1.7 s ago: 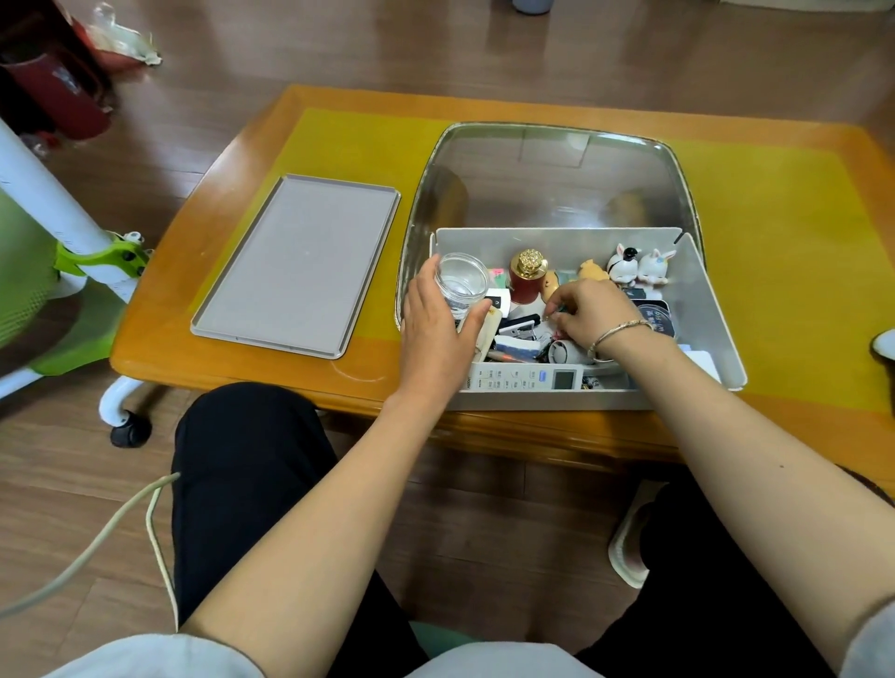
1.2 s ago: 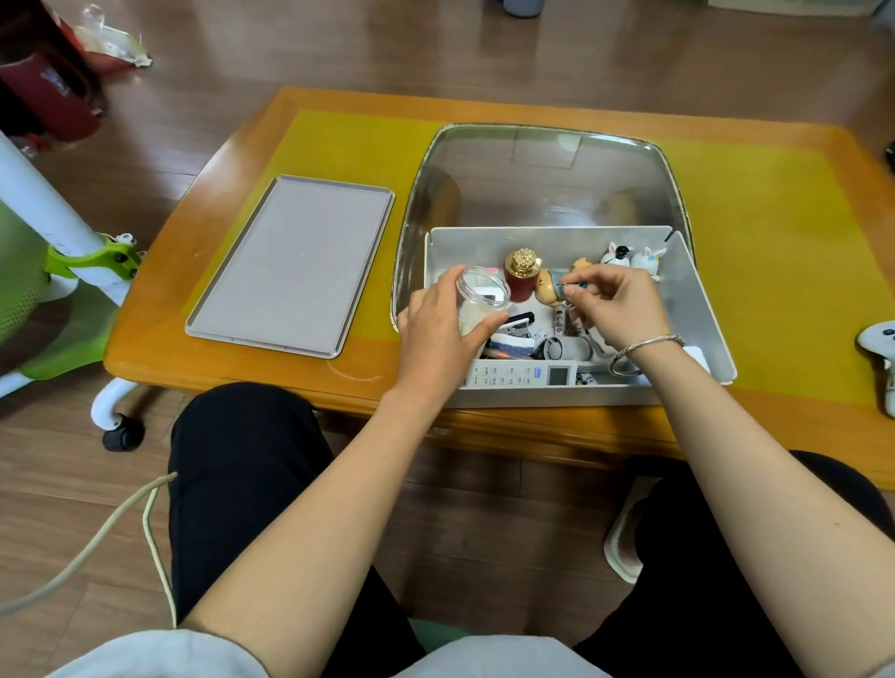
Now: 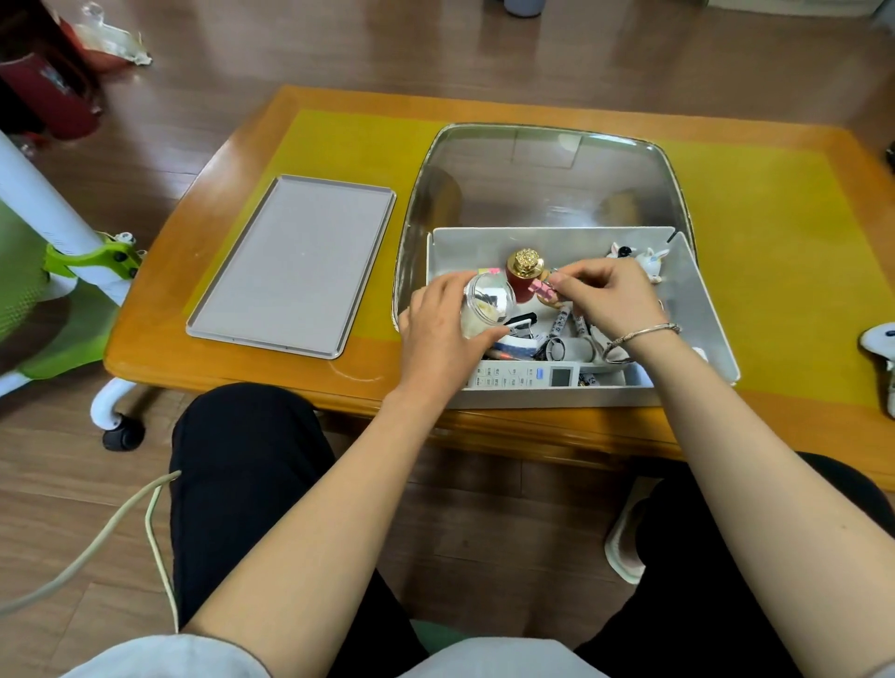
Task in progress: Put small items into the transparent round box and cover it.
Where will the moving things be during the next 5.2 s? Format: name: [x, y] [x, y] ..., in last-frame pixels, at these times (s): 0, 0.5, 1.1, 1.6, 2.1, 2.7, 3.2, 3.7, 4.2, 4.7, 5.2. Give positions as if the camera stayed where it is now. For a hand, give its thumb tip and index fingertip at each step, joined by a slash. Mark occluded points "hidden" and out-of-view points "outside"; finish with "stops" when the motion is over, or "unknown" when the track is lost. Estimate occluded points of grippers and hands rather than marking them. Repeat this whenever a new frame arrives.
transparent round box: [488, 301] [491, 303] [492, 309] [484, 289] [441, 291] [420, 289] [406, 289] [399, 295] [405, 293] [414, 295] [419, 297]
white remote control with screen: [524, 375] [524, 375] [524, 375] [524, 375] [509, 350] [511, 290] [515, 302] [520, 319] [528, 346] stops
pink binder clip: [543, 291] [489, 310] [499, 320] [497, 302] [449, 305] [431, 303] [417, 303] [411, 308] [418, 308] [425, 310] [431, 310]
teal binder clip: hidden [527, 285] [520, 288] [484, 284] [438, 284] [418, 282] [403, 285] [396, 291] [402, 289] [411, 291] [416, 292]
left hand: [508, 325]/[470, 271] [504, 325]/[474, 270] [512, 325]/[476, 273] [504, 312]/[465, 268] [466, 315]/[417, 262] [448, 314]/[401, 263] [431, 315]/[384, 269] [423, 320]/[376, 275] [431, 317]/[385, 273] [438, 321]/[394, 273] [444, 322]/[398, 273]
right hand: [550, 277]/[546, 282] [533, 274]/[514, 264] [504, 301]/[514, 277] [562, 296]/[559, 286] [524, 370]/[531, 354] [490, 360]/[482, 324] [494, 344]/[523, 348] [454, 339]/[454, 324] [492, 297]/[507, 302] [511, 299]/[505, 290] [521, 344]/[497, 340]

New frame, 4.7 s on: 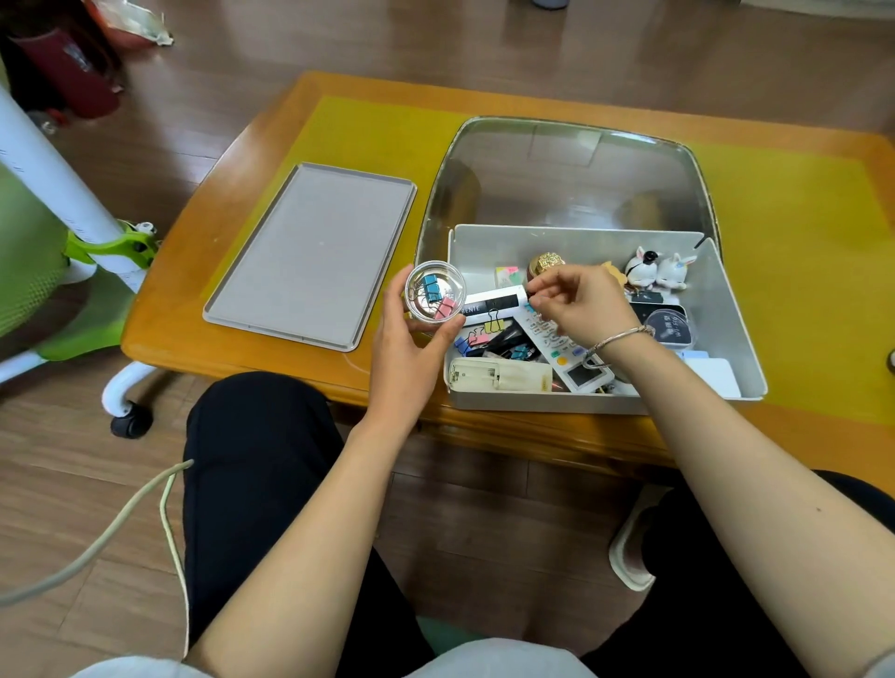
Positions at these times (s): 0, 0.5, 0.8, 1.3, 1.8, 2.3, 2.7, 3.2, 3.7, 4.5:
transparent round box: [435, 292] [440, 294] [445, 297] [483, 301] [494, 315] [499, 315] [496, 315] [482, 298] [410, 282] [396, 298]
pink binder clip: [445, 308] [451, 308] [458, 312] [481, 315] [499, 329] [500, 330] [501, 330] [463, 312] [424, 294] [408, 309]
teal binder clip: [519, 352] [519, 352] [516, 345] [542, 296] [514, 300] [505, 318] [502, 311] [492, 293] [422, 280] [406, 296]
blue binder clip: [463, 347] [463, 347] [463, 347] [463, 347] [463, 347] [463, 347] [463, 347] [463, 347] [463, 347] [467, 318]
left hand: [458, 319]/[415, 268] [464, 321]/[419, 269] [474, 318]/[431, 274] [501, 330]/[467, 271] [520, 340]/[479, 289] [519, 336]/[483, 287] [518, 338]/[484, 286] [506, 310]/[469, 272] [435, 301]/[389, 265] [424, 312]/[376, 273]
right hand: [532, 299]/[527, 291] [540, 346]/[515, 341] [518, 329]/[520, 329] [548, 288]/[551, 287] [518, 288]/[522, 287] [535, 282]/[533, 273] [518, 294]/[518, 287] [553, 280]/[548, 276] [496, 311]/[487, 305] [480, 304]/[486, 310]

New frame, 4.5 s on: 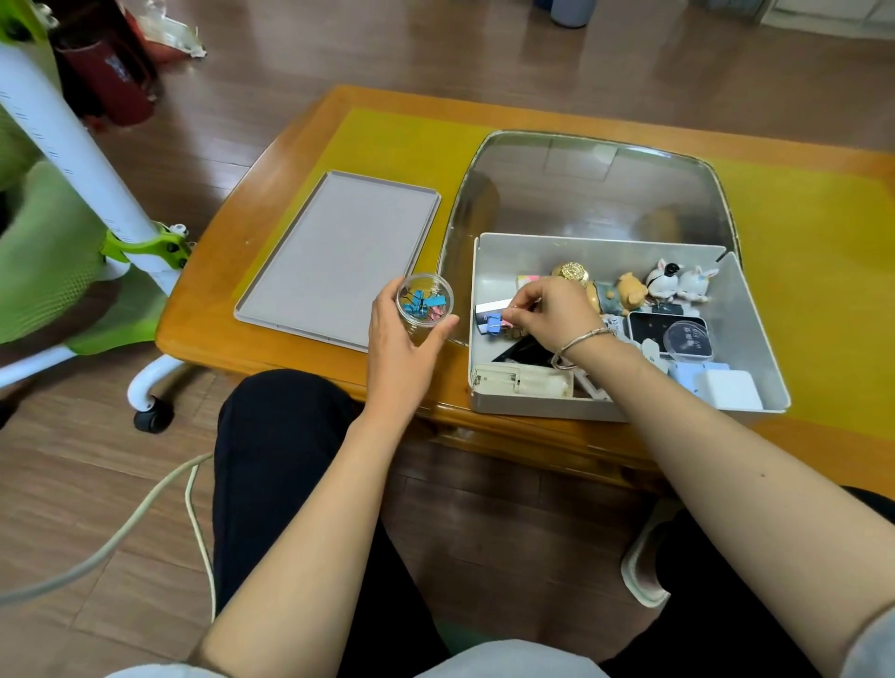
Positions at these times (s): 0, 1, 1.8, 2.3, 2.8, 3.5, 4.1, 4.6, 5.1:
transparent round box: [424, 302] [449, 302] [432, 305] [445, 314] [523, 325] [522, 328] stops
pink binder clip: [435, 313] [462, 313] [445, 318] [456, 325] [529, 338] hidden hidden hidden hidden
teal binder clip: [434, 301] [460, 299] [443, 302] [451, 310] [521, 322] hidden hidden hidden hidden
blue binder clip: [491, 323] hidden [518, 363] [515, 373] [570, 313] hidden hidden [551, 285] [524, 322]
pink binder clip: [500, 343] [500, 343] [500, 343] [539, 377] [550, 295] [527, 316] [533, 320] [537, 323] hidden
left hand: [451, 316]/[405, 277] [481, 317]/[435, 277] [461, 321]/[414, 283] [485, 331]/[433, 288] [544, 353]/[507, 297] [550, 353]/[509, 300] stops
right hand: [503, 311]/[509, 317] [514, 330]/[521, 330] [501, 345]/[498, 348] [502, 359]/[509, 361] [564, 295]/[568, 288] [535, 325]/[537, 303] [535, 321]/[519, 305] [566, 282]/[560, 272] [530, 301]/[517, 300]

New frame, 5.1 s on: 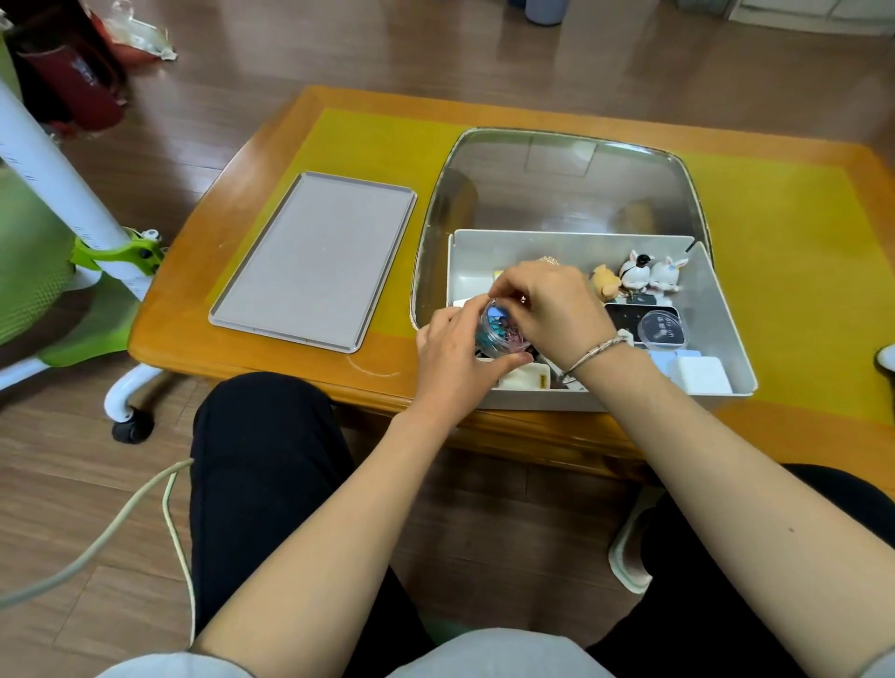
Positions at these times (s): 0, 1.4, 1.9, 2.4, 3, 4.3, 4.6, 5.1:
transparent round box: [501, 328] [497, 326] [415, 297] [424, 299] [460, 299] [504, 301] [508, 303] [525, 306]
blue binder clip: [498, 316] [490, 316] [399, 298] [407, 301] hidden [487, 290] [491, 295] hidden
pink binder clip: hidden [506, 329] [424, 294] [432, 295] [461, 289] hidden hidden hidden
yellow binder clip: hidden hidden [492, 326] [493, 319] [495, 309] [516, 290] [517, 291] [536, 298]
flat black and white box: hidden hidden [477, 306] [470, 305] [492, 283] stops
left hand: [528, 347]/[488, 297] [523, 344]/[487, 295] [455, 312]/[392, 279] [468, 314]/[417, 265] [441, 272]/[449, 268] [507, 284]/[498, 273] [517, 301]/[504, 277] [550, 311]/[523, 283]
right hand: [503, 295]/[491, 294] [510, 308]/[496, 297] [505, 304]/[496, 299] [493, 311]/[489, 302] [504, 299]/[503, 304] [538, 298]/[528, 284] [576, 306]/[560, 291] [644, 333]/[662, 322]

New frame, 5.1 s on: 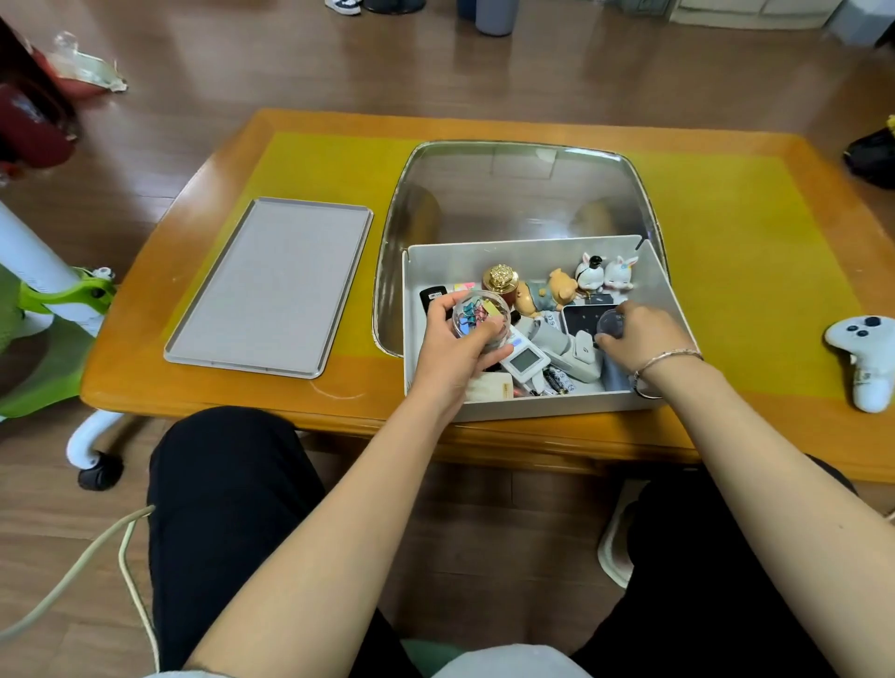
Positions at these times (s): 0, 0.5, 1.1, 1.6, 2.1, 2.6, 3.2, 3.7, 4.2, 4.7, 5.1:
transparent round box: [480, 317] [488, 321] [486, 323] [485, 320] [491, 321] [497, 316] [517, 320] [523, 319] [516, 322] [493, 316] [501, 311]
transparent round lid: [611, 324] [600, 321] [595, 323] [572, 306] [495, 310] [497, 310] [516, 315] [523, 315] [516, 317] [508, 315] [522, 308]
yellow binder clip: [489, 309] [503, 318] [500, 313] [495, 311] [497, 308] [507, 306] [521, 302] [520, 302] [520, 301] [518, 295] [516, 290]
left hand: [504, 320]/[476, 295] [497, 321]/[493, 294] [482, 303]/[484, 297] [480, 299]/[483, 296] [473, 292]/[485, 295] [483, 301]/[485, 297] [503, 310]/[513, 314] [518, 322]/[509, 303] [502, 316]/[507, 314] [506, 312]/[479, 311] [495, 300]/[491, 289]
right hand: [603, 332]/[619, 321] [606, 343]/[623, 345] [604, 328]/[623, 315] [591, 294]/[589, 289] [527, 315]/[510, 300] [516, 300]/[504, 308] [530, 300]/[510, 307] [533, 294]/[511, 296] [530, 295]/[508, 304] [498, 348]/[498, 279] [507, 344]/[510, 279]

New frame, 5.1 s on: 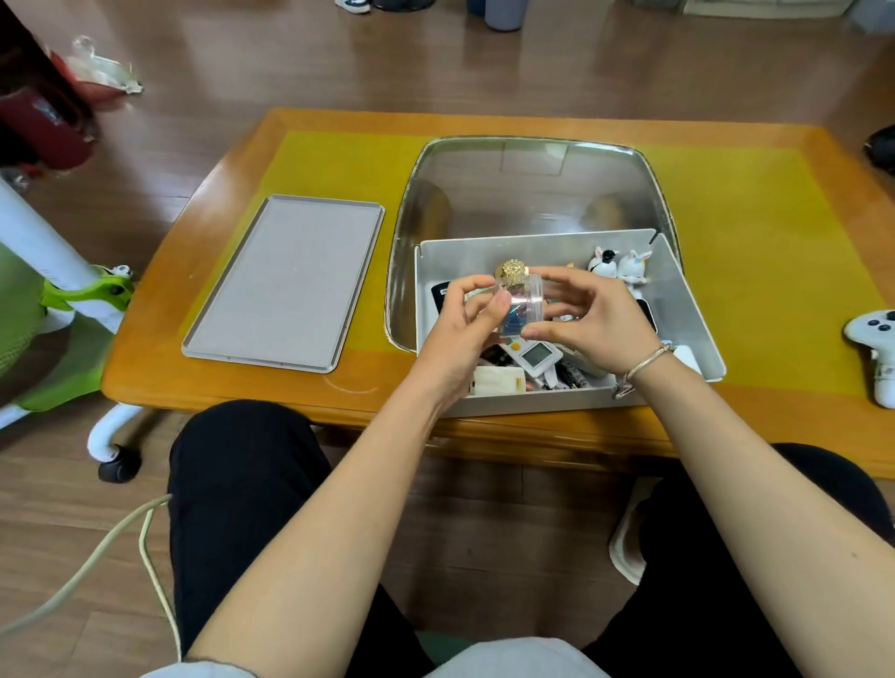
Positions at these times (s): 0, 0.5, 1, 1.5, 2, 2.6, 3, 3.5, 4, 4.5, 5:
transparent round box: [513, 305] [524, 297] [507, 302] [521, 300] [515, 315] [543, 272] [517, 256] [514, 257] [510, 249] [445, 296] [447, 294]
transparent round lid: [534, 302] [543, 299] [521, 302] [521, 294] [515, 310] [543, 268] [517, 250] [514, 252] [509, 241] [444, 294] [445, 292]
white remote control with screen: [533, 352] [533, 352] [533, 352] [533, 352] [533, 352] [519, 336] [524, 342] [509, 344] stops
yellow binder clip: [528, 284] [526, 277] hidden hidden hidden hidden [500, 256] [497, 260] [468, 284] [445, 305] hidden
flat black and white box: [441, 295] [441, 295] [441, 295] [441, 295] [441, 295] [441, 295] [441, 295] [436, 297] [468, 282] [506, 318] [484, 320]
left hand: [507, 294]/[503, 283] [517, 312]/[508, 261] [515, 288]/[517, 308] [500, 295]/[507, 289] [498, 310]/[497, 288] [489, 309]/[469, 290] [485, 324]/[462, 318] [485, 326]/[469, 322] [484, 327]/[472, 312] [509, 338]/[495, 329] [458, 343]/[445, 303]
right hand: [520, 338]/[522, 273] [541, 298]/[528, 275] [497, 337]/[507, 265] [541, 265]/[509, 290] [528, 292]/[508, 304] [553, 275]/[547, 276] [528, 251]/[524, 256] [525, 250]/[523, 260] [520, 242]/[518, 240] [446, 281]/[460, 271] [458, 275]/[449, 271]

